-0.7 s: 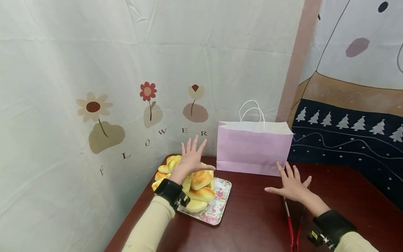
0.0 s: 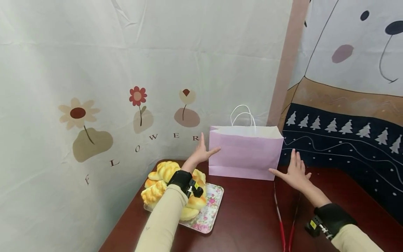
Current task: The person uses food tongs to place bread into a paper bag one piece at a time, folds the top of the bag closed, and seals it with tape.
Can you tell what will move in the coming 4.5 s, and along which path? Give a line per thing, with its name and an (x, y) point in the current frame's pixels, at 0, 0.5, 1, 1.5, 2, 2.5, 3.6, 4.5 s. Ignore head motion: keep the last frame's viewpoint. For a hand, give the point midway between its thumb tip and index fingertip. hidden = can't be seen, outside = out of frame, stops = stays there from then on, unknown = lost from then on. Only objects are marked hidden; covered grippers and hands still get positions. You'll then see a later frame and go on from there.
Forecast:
lilac paper bag: (245, 153) (245, 152) (245, 152) (247, 153) (251, 156) (254, 157) (242, 154) (235, 152)
left hand: (211, 140) (210, 132) (214, 135) (215, 143) (218, 146) (219, 147) (208, 139) (201, 139)
right hand: (285, 160) (286, 150) unknown

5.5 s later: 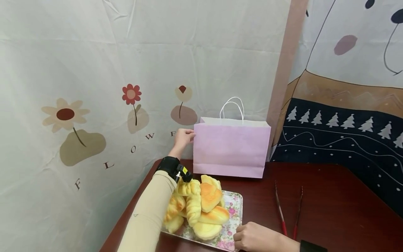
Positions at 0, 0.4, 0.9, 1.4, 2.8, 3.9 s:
lilac paper bag: (230, 148) (231, 145) (225, 143) (214, 143) (200, 154) (196, 160)
floral tray of bread: (203, 217) (203, 218) (207, 219) (213, 220) (237, 219) (249, 212)
left hand: (196, 133) (196, 129) (188, 127) (177, 130) (163, 150) (163, 161)
right hand: outside outside outside outside outside (293, 248)

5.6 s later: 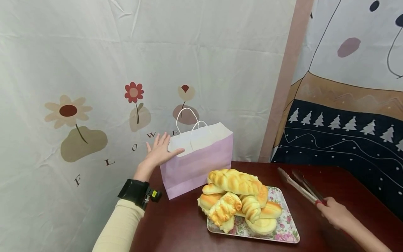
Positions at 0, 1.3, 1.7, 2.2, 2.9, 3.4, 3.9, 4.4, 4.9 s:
red-handled metal tongs: (305, 189) (275, 196) (275, 193) (275, 173) (252, 145) (244, 147) (245, 140) (252, 141) (263, 173)
braided bread loaf: (234, 181) (233, 181) (233, 179) (237, 152) (224, 129) (217, 136) (215, 143) hidden hidden
right hand: (324, 206) (295, 207) (297, 206) (300, 188) (272, 160) (264, 159) (262, 153) (273, 157) (285, 182)

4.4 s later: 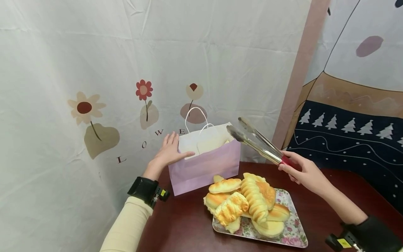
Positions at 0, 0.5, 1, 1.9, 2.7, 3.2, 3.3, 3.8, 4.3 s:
red-handled metal tongs: (262, 145) (273, 179) (268, 214) (263, 208) (263, 202) (265, 185) (266, 178) (260, 143) (248, 143)
ruffled orange-topped pastry: (231, 209) (231, 209) (231, 209) (230, 209) (230, 203) (225, 180) (226, 169) (237, 122) (227, 125)
right hand: (282, 161) (294, 187) (289, 215) (283, 209) (290, 207) (291, 192) (290, 186) (279, 160) (263, 155)

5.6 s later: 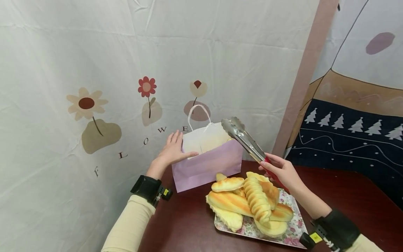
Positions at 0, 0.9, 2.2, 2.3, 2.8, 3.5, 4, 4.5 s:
red-handled metal tongs: (250, 145) (283, 181) (303, 230) (302, 229) (297, 220) (300, 215) (306, 199) (297, 170)
spiral ridged bread roll: (258, 199) (258, 199) (258, 199) (258, 199) (258, 198) (260, 194) (265, 170) (259, 139)
right hand: (266, 158) (305, 196) (327, 244) (326, 243) (324, 235) (327, 233) (335, 218) (318, 190)

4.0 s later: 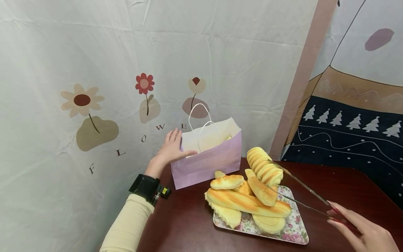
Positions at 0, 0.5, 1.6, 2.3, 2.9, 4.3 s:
red-handled metal tongs: (305, 196) (295, 167) (251, 149) (266, 169) (265, 189) (260, 190)
spiral ridged bread roll: (264, 167) (259, 135) (214, 147) stops
right hand: (333, 214) (317, 187) (266, 167) (286, 184) (284, 197) (279, 200)

